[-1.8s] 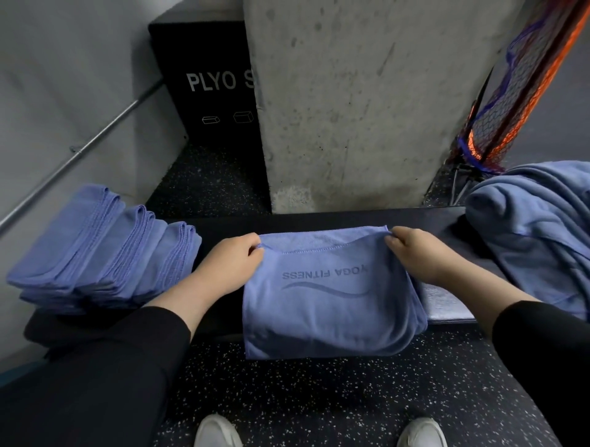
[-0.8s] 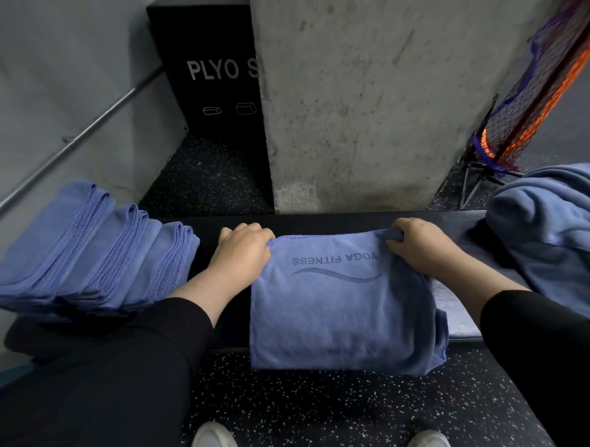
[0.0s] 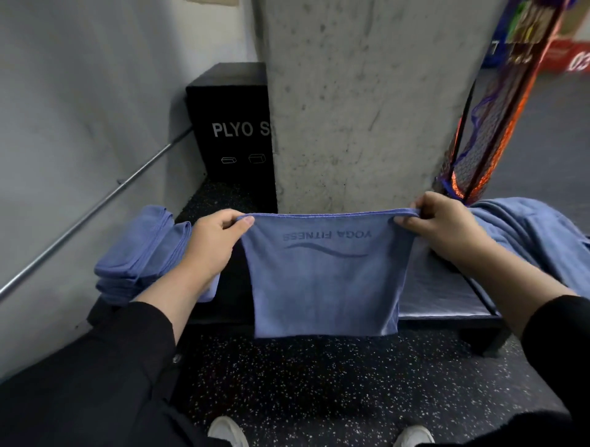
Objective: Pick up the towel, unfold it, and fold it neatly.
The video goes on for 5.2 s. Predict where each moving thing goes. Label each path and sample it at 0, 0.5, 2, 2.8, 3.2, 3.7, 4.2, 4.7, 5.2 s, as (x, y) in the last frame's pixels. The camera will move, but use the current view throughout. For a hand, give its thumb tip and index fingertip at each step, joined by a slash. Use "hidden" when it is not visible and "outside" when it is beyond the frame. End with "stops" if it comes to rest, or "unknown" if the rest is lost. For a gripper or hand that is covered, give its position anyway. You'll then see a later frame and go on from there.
blue Yoga Fitness towel: (326, 273) (334, 269) (321, 265) (324, 267) (322, 269) (326, 272) (333, 285) (330, 276) (328, 276)
left hand: (249, 217)/(252, 227) (224, 201)/(226, 216) (333, 283)/(331, 263) (283, 291)/(279, 270) (262, 303)/(266, 293) (257, 299)/(253, 309) (263, 260)/(271, 267) (275, 240)/(267, 231) (305, 273)/(306, 253)
right hand: (394, 218)/(410, 220) (440, 187)/(448, 193) (379, 288)/(391, 294) (379, 304)/(372, 285) (388, 304)/(382, 297) (397, 301)/(394, 303) (401, 267)/(399, 274) (374, 245)/(386, 238) (335, 271)/(342, 255)

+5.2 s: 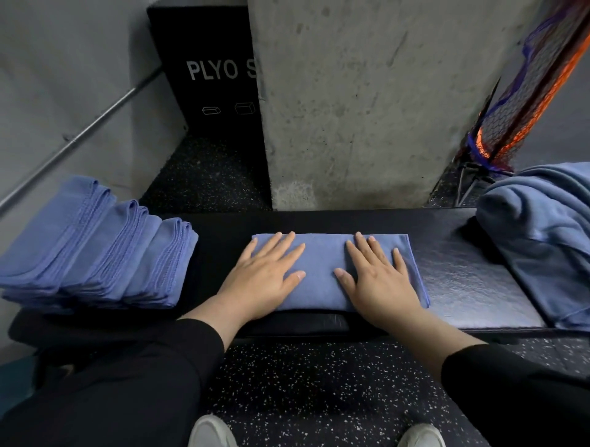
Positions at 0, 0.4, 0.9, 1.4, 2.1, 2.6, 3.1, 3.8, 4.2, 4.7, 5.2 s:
blue Yoga Fitness towel: (330, 271) (324, 266) (319, 261) (329, 263) (332, 294) (334, 268) (332, 271) (336, 273) (337, 282) (330, 275) (335, 274)
left hand: (300, 269)/(301, 239) (287, 266)/(289, 249) (278, 296)/(273, 292) (283, 313)/(283, 300) (297, 286)/(294, 294) (302, 246)/(295, 217) (322, 266)/(322, 241) (318, 298)/(319, 271) (309, 294)/(301, 291) (304, 259)/(301, 243) (325, 297)/(319, 246)
right hand: (340, 268)/(350, 241) (342, 261)/(348, 232) (334, 262)/(342, 267) (337, 347)/(331, 312) (364, 291)/(364, 298) (362, 245)/(372, 259) (338, 274)/(336, 251) (359, 322)/(351, 285) (357, 316)/(363, 293) (360, 275)/(355, 262) (357, 296)/(347, 255)

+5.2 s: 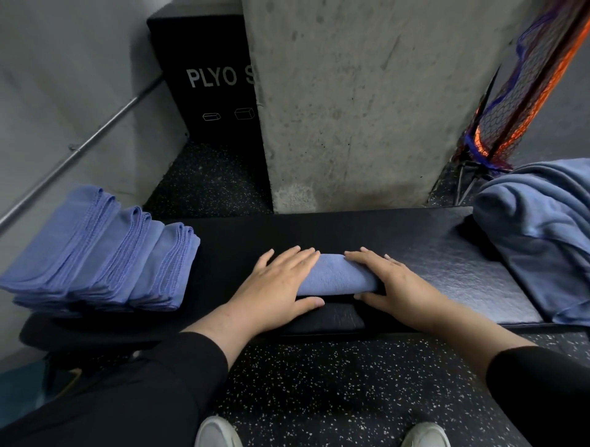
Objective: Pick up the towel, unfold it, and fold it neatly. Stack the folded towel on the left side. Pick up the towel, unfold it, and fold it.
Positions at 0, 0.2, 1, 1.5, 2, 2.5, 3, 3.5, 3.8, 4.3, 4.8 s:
blue Yoga Fitness towel: (334, 274) (332, 262) (279, 235) (168, 216) (137, 227) (142, 228) (165, 218) (224, 262) (220, 261) (205, 264) (205, 264)
left hand: (324, 297)/(317, 247) (315, 274)/(313, 252) (249, 263)/(240, 246) (84, 254)/(73, 247) (51, 273)/(64, 271) (48, 268)/(62, 245) (67, 260)/(82, 229) (160, 304)/(167, 301) (170, 308)/(165, 314) (291, 224)/(297, 214) (430, 245)/(429, 241)
right hand: (355, 295)/(345, 256) (354, 258)/(356, 241) (290, 230)/(288, 225) (152, 198)/(157, 199) (123, 208)/(144, 218) (116, 201)/(139, 214) (147, 188)/(153, 194) (215, 239)/(222, 242) (211, 232)/(232, 236) (327, 222)/(334, 219) (562, 250)/(569, 235)

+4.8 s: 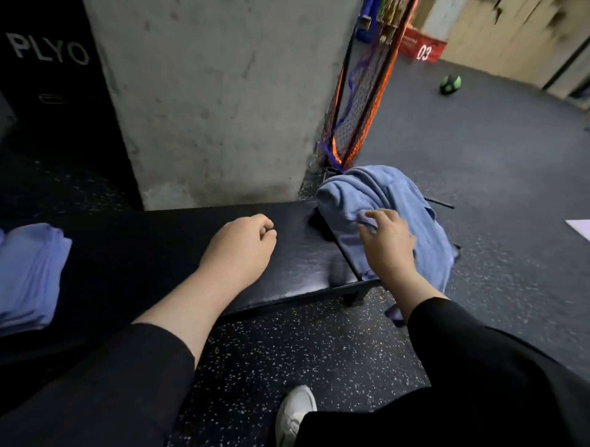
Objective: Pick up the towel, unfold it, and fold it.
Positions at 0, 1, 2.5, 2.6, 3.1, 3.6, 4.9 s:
blue Yoga Fitness towel: (387, 212) (387, 218) (160, 233) (164, 235) (185, 249) (184, 252) (202, 261)
left hand: (269, 228)/(271, 226) (284, 231)/(287, 226) (113, 202)/(117, 210) (116, 197)/(111, 192) (170, 230)/(159, 223) (158, 206)/(151, 217) (47, 188)/(13, 222)
right hand: (362, 227)/(367, 216) (425, 165)/(420, 167) (172, 220)/(181, 238) (179, 218)/(193, 239) (181, 212)/(200, 231) (217, 219)/(225, 230) (298, 170)/(301, 189)

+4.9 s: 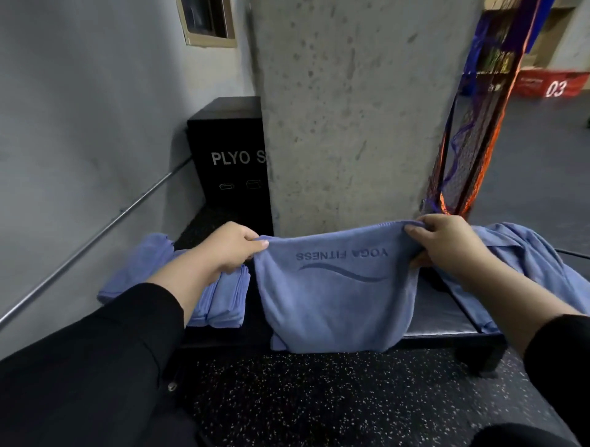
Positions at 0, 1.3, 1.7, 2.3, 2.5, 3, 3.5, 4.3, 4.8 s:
blue Yoga Fitness towel: (337, 289) (339, 250) (339, 294) (339, 310) (339, 302) (334, 296) (338, 313) (339, 293) (337, 304)
left hand: (263, 241)/(251, 257) (265, 235)/(269, 244) (284, 292)/(280, 305) (285, 322)/(281, 333) (283, 298)/(284, 309) (285, 262)/(289, 268) (290, 290)/(283, 302) (286, 252)/(287, 265) (289, 270)/(285, 281)
right hand: (407, 227)/(409, 240) (415, 236)/(413, 248) (389, 295)/(399, 308) (394, 307)/(411, 321) (394, 278)/(404, 293) (374, 269)/(377, 276) (382, 288)/(389, 298) (390, 246)/(385, 254) (370, 275)/(379, 282)

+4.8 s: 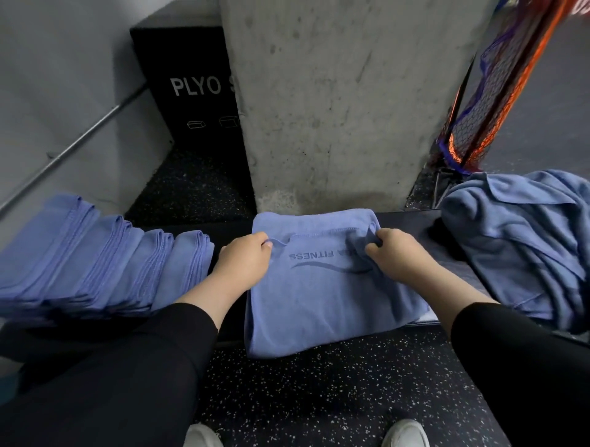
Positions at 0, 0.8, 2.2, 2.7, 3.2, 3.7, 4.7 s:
blue Yoga Fitness towel: (327, 282) (327, 282) (331, 270) (321, 242) (343, 296) (325, 279) (321, 270)
left hand: (264, 239)/(259, 255) (234, 213)/(231, 231) (219, 190)/(190, 206) (49, 52)/(33, 80) (166, 162)/(175, 186) (312, 251)/(304, 228) (325, 274)/(313, 245)
right hand: (372, 244)/(383, 254) (396, 211)/(401, 228) (457, 163)/(447, 166) outside (554, 135)/(588, 141) (354, 241)/(366, 225) (374, 247)/(379, 239)

